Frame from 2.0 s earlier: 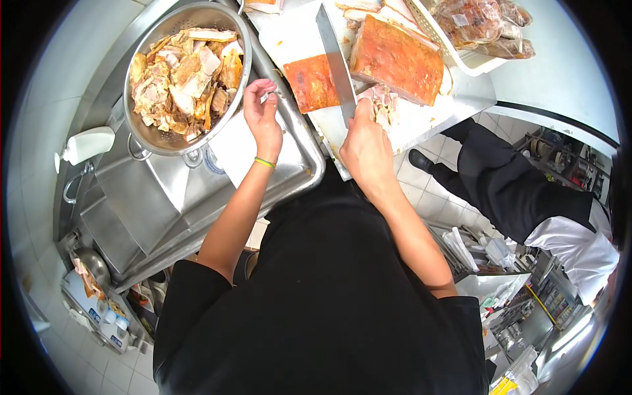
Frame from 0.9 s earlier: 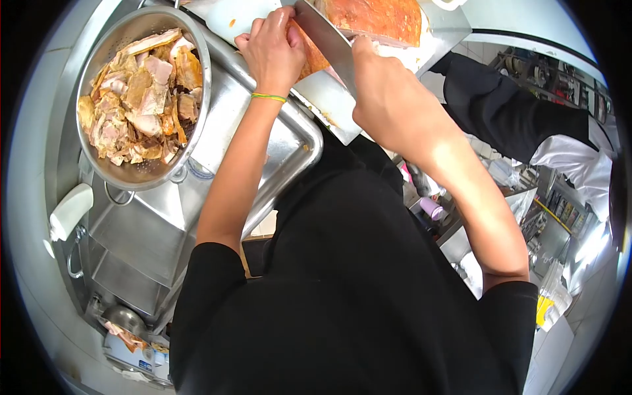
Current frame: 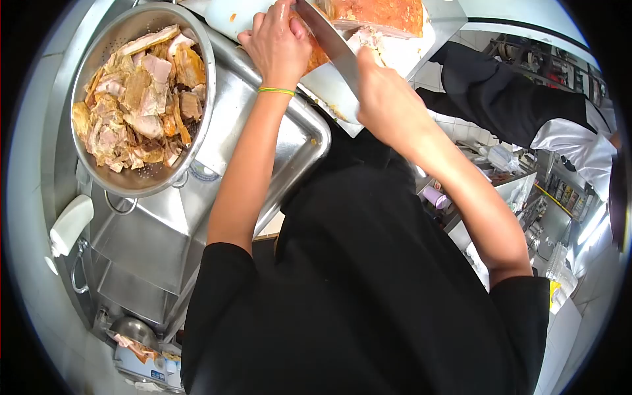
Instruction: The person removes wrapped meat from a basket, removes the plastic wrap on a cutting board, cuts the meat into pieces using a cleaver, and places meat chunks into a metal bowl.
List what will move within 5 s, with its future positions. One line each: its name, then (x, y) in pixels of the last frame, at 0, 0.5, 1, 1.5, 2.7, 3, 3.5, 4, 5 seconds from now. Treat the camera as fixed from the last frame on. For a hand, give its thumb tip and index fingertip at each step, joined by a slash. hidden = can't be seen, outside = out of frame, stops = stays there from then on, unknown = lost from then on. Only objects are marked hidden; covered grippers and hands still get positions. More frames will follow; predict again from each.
steel cleaver: (331, 44) (304, 17) (338, 51) (322, 31) (342, 26) (323, 12) (319, 48) (337, 44) (339, 28)
roast pork belly block: (312, 51) (308, 44) (296, 37) (280, 52) (304, 31) (306, 30) (289, 29) (285, 10) (287, 59)
left hand: (293, 23)/outside (287, 21)/(284, 3) (316, 48)/(261, 22) (253, 45)/(253, 26) (291, 14)/(289, 2) (291, 16)/(290, 3) (284, 16)/(243, 9) outside (293, 48)/(257, 36)
right hand: (372, 96)/(370, 76) (334, 73)/(333, 53) (356, 98)/(356, 68) (354, 71)/(355, 54) (382, 80)/(379, 53) (359, 53)/(359, 36) (353, 99)/(351, 72) (367, 99)/(371, 83) (375, 77)/(376, 58)

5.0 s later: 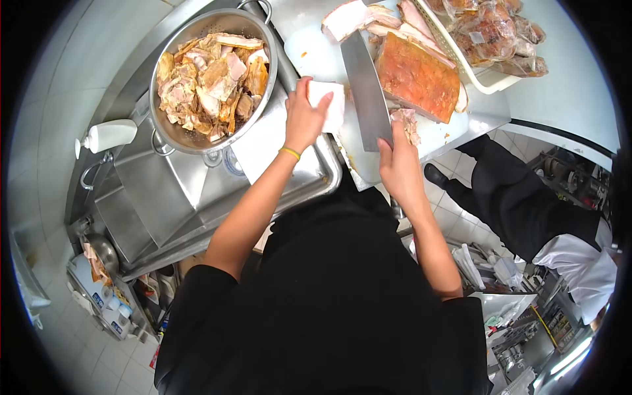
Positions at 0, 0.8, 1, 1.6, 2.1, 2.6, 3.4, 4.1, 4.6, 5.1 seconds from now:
steel cleaver: (367, 94) (379, 89) (364, 84) (351, 105) (355, 107) (343, 88) (367, 108) (361, 100) (368, 110) (370, 129)
roast pork belly block: (327, 105) (331, 73) (337, 86) (336, 104) (342, 103) (352, 101) (447, 69) (464, 103) stops
roast pork chunk with white fat: (345, 20) (345, 20) (345, 20) (345, 20) (345, 20) (345, 20) (345, 20) (347, 13) (518, 106) (515, 159)
left hand: (334, 98)/(312, 78) (322, 77)/(325, 62) (335, 80)/(335, 68) (339, 102)/(333, 89) (337, 98)/(335, 88) (337, 97)/(330, 82) (410, 68)/(407, 29) (355, 13)/outside (487, 81)/(481, 32) (461, 91)/(466, 32)
right hand: (382, 142)/(388, 127) (391, 142)/(399, 127) (381, 139)/(389, 125) (375, 174)/(379, 163) (379, 169)/(382, 158) (363, 146)/(365, 132) (373, 152)/(379, 142) (377, 162)/(379, 146) (382, 157)/(383, 140) (390, 170)/(389, 152)

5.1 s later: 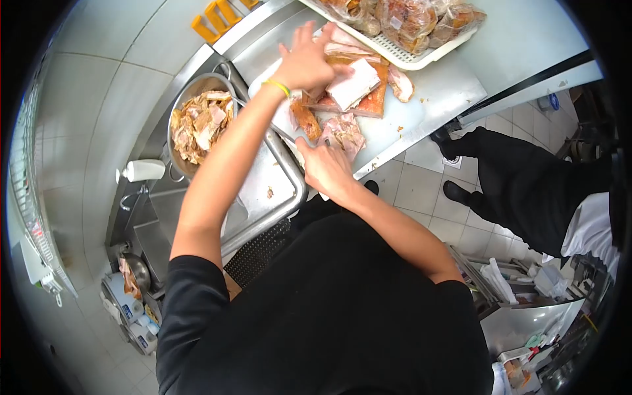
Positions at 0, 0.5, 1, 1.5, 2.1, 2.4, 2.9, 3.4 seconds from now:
steel cleaver: (281, 133) (415, 111) (394, 124) (397, 122) (320, 138) (218, 163) (161, 248) (131, 263)
roast pork belly block: (314, 93) (314, 93) (342, 125) (330, 117) (235, 176) (169, 252) (139, 309) (122, 309)
roast pork chunk with white fat: (353, 84) (353, 84) (353, 84) (353, 84) (256, 151) (164, 234) (120, 308) (109, 311)
left hand: (349, 73)/(331, 23) (286, 65)/(285, 49) (335, 108)/(330, 102) (316, 112)/(338, 103) (243, 175)/(273, 136) (188, 237)/(191, 203) (147, 314)/(140, 298) (123, 316)/(120, 309)
right hand: (313, 165)/(306, 148) (424, 169)/(426, 150) (402, 169)/(401, 155) (414, 162)/(410, 149) (369, 194)/(356, 170) (255, 208)/(255, 180) (172, 271)/(172, 258) (142, 283)/(140, 273)

